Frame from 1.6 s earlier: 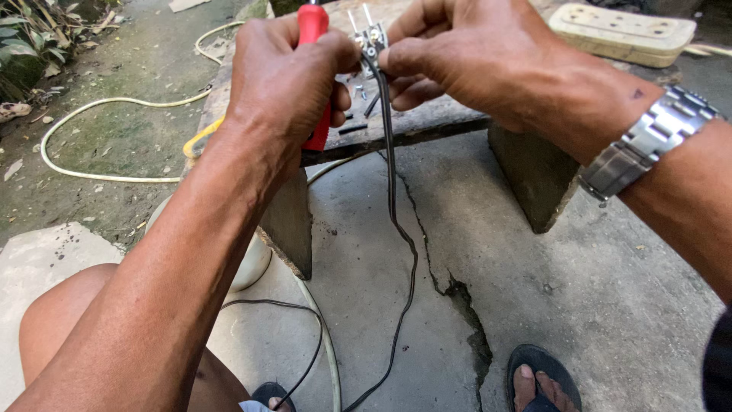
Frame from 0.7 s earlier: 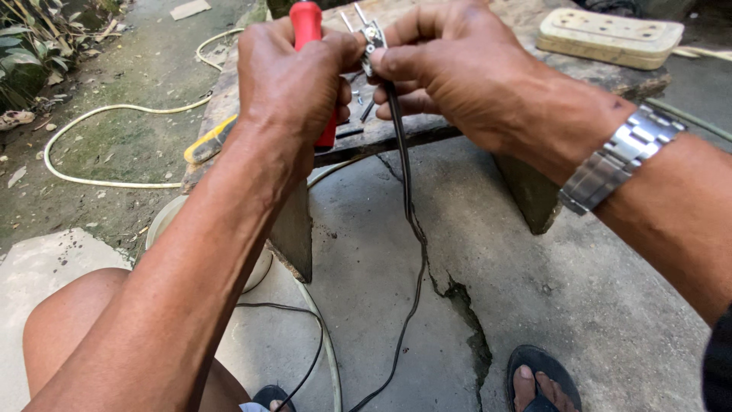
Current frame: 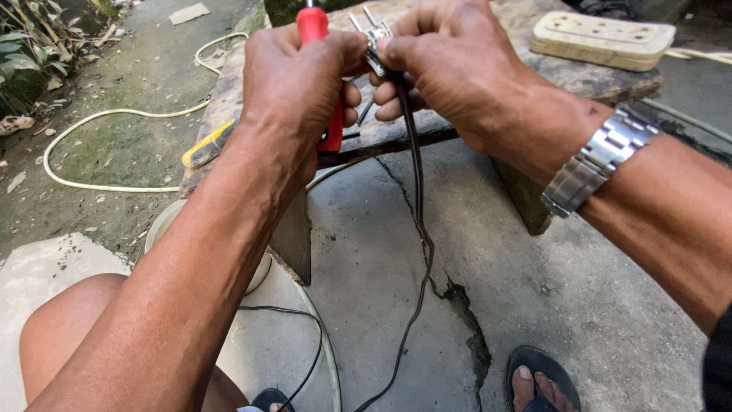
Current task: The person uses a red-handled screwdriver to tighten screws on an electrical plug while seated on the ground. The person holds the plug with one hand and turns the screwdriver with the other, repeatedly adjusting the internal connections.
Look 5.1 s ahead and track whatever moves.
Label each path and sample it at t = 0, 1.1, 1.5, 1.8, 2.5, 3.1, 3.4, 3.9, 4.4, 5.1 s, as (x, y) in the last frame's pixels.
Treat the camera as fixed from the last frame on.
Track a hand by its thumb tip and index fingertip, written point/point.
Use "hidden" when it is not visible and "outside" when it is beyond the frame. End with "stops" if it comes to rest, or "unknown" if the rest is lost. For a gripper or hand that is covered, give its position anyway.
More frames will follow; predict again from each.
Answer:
red-handled screwdriver: (315, 46) (331, 93) (325, 100) (329, 99) (316, 109) (311, 108) (318, 104) (323, 104) stops
white two-pin plug with black cord: (379, 45) (409, 43) (416, 41) (416, 42) (416, 46) (413, 48) stops
left hand: (357, 43)/(359, 54) (349, 86)/(351, 115) (342, 84)/(331, 135) (344, 91)/(332, 146) (318, 79)/(329, 98) (316, 68)/(340, 98) (315, 75)/(339, 99) (319, 67)/(344, 96) (323, 70)/(349, 100) (317, 72)/(341, 100)
right hand: (387, 44)/(381, 54) (411, 52)/(399, 63) (412, 49)/(406, 56) (411, 53)/(406, 64) (419, 58)/(412, 61) (417, 59)/(398, 67) (412, 54)/(396, 55) (410, 51)/(396, 54) (410, 49)/(398, 51) (415, 52)/(402, 58)

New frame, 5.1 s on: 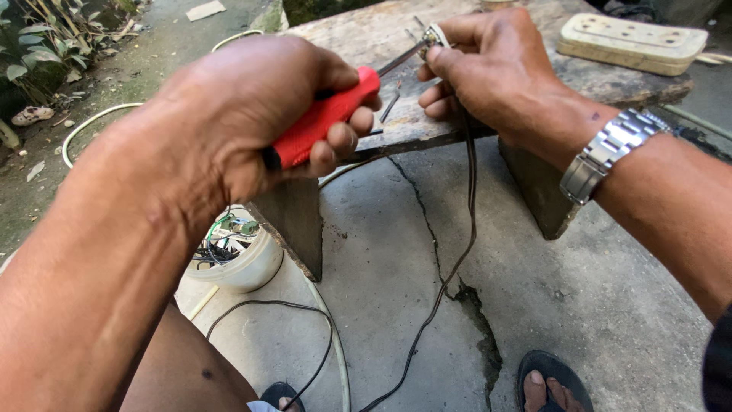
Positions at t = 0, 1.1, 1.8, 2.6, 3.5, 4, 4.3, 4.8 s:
red-handled screwdriver: (348, 97) (331, 94) (353, 78) (350, 65) (335, 23) (317, 30) (311, 35) (306, 38)
white two-pin plug with black cord: (432, 41) (420, 36) (398, 45) (388, 48) (382, 23) (365, 20) (361, 23) (356, 16)
left hand: (341, 67)/(364, 96) (351, 49)/(360, 86) (379, 72)/(377, 96) (376, 32)/(379, 53) outside/(371, 21) (360, 18)/(353, 15) (351, 24)/(351, 32) (348, 12)/(347, 17)
right hand: (438, 50)/(424, 56) (428, 42)/(422, 56) (405, 46)/(415, 89) (400, 56)/(388, 80) (399, 41)/(392, 50) (383, 36)/(377, 55) (382, 35)/(377, 52) (373, 28)/(366, 35)

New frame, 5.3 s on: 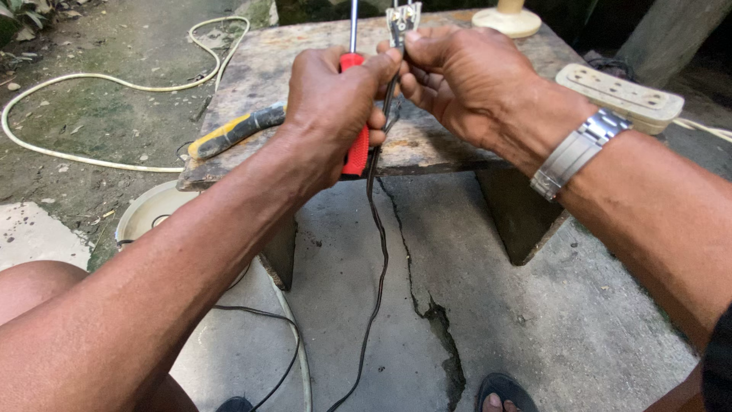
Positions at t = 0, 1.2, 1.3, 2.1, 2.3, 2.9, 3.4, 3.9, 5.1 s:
red-handled screwdriver: (353, 80) (360, 65) (361, 64) (322, 47) (328, 48) (329, 41) (333, 47) (329, 38) (334, 61)
white two-pin plug with black cord: (401, 24) (397, 27) (398, 25) (369, 65) (370, 67) (368, 58) (372, 64) (370, 56) (369, 89)
left hand: (393, 57)/(382, 77) (386, 70)/(383, 64) (389, 71)/(387, 64) (374, 62)/(372, 52) (375, 70)/(372, 58) (375, 46)/(365, 41) (372, 52)/(364, 48) (371, 41)/(374, 34) (362, 75)/(360, 74)
right hand: (411, 38)/(399, 46) (401, 53)/(387, 52) (403, 53)/(386, 49) (394, 66)/(388, 78) (395, 68)/(388, 80) (384, 66)/(379, 70) (390, 67)/(378, 83) (392, 53)/(394, 63) (389, 91)/(391, 102)

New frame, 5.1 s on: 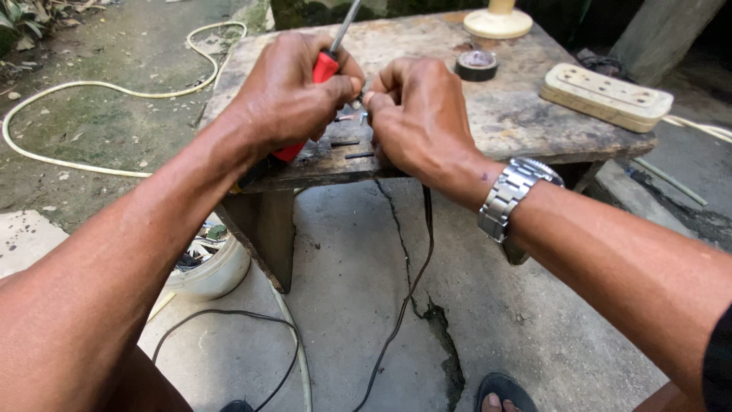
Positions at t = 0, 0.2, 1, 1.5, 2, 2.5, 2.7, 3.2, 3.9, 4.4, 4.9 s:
red-handled screwdriver: (323, 73) (322, 69) (290, 52) (321, 63) (275, 37) (338, 100) (346, 105) (335, 87) (350, 90) stops
white two-pin plug with black cord: (358, 100) (356, 98) (338, 80) (360, 91) (418, 69) (415, 81) (418, 81) (410, 81) (396, 90) stops
left hand: (350, 86)/(349, 85) (350, 84)/(348, 88) (337, 62)/(335, 60) (367, 78)/(362, 75) (312, 49)/(302, 61) (332, 126)/(342, 127) (339, 119)/(337, 122) (369, 96)/(363, 103) (383, 98)/(378, 106) (380, 105)/(364, 111) (385, 100)/(373, 104)
right hand: (378, 101)/(380, 112) (372, 97)/(375, 105) (357, 65)/(342, 81) (373, 94)/(369, 94) (429, 85)/(419, 89) (422, 97)/(421, 96) (427, 95)/(424, 95) (420, 95)/(415, 96) (407, 107)/(389, 102) (401, 105)/(385, 104) (402, 102)/(399, 94)

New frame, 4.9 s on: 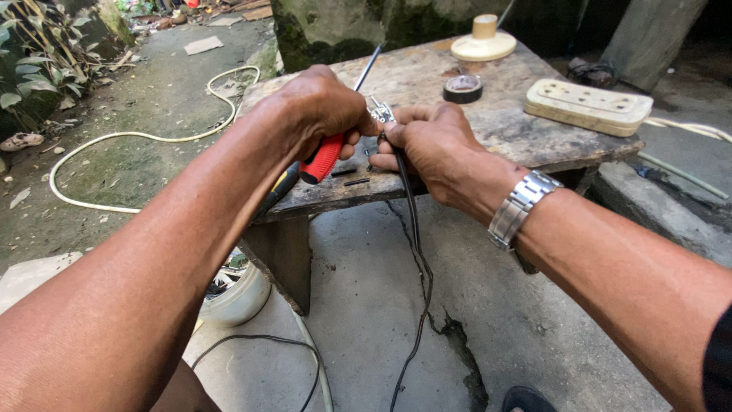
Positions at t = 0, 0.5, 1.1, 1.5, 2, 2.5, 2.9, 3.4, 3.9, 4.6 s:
red-handled screwdriver: (341, 118) (332, 121) (315, 141) (316, 130) (328, 134) (333, 135) (354, 69) (369, 90) (361, 98) (370, 95)
white two-pin plug with black cord: (381, 113) (383, 117) (394, 114) (413, 106) (415, 102) (410, 102) (405, 99) (400, 105) stops
left hand: (374, 126)/(362, 132) (368, 115)/(372, 127) (335, 158)/(330, 153) (321, 141)/(329, 144) (335, 137)/(338, 140) (331, 142)/(333, 144) (389, 92)/(368, 111) (397, 109)/(389, 122) (392, 111)/(390, 121) (391, 115)/(386, 128)
right hand: (389, 127)/(387, 119) (388, 127)/(379, 128) (407, 126)/(402, 121) (426, 122)/(421, 118) (421, 115)/(420, 107) (418, 114)/(420, 103) (417, 114)/(416, 104) (408, 119)/(405, 110) (404, 120)/(404, 112) (404, 123)/(391, 122)

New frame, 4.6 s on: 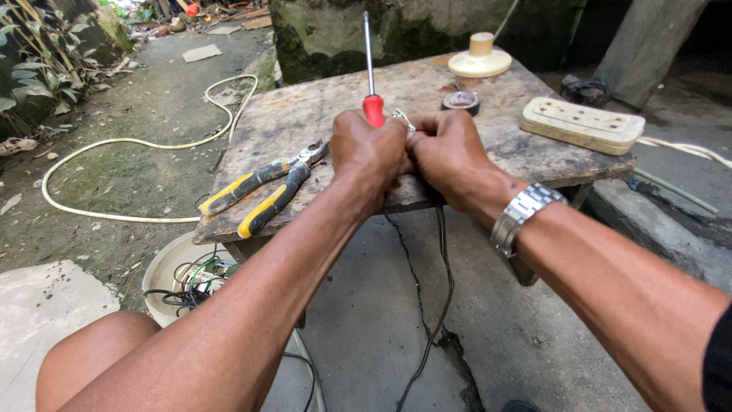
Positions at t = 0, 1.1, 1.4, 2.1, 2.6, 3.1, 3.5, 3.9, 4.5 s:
red-handled screwdriver: (373, 110) (366, 109) (352, 130) (341, 150) (338, 151) (338, 151) (342, 144) (334, 137) (332, 136)
left hand: (393, 130)/(388, 142) (395, 122)/(383, 139) (369, 147)/(354, 157) (350, 156)/(341, 152) (350, 141)/(335, 182) (345, 146)/(329, 173) (338, 131)/(341, 130) (333, 143)/(331, 137) (347, 147)/(347, 117)
right hand: (405, 138)/(393, 136) (403, 127)/(404, 128) (409, 125)/(405, 123) (414, 128)/(411, 125) (415, 131)/(410, 125) (412, 136)/(408, 130) stops

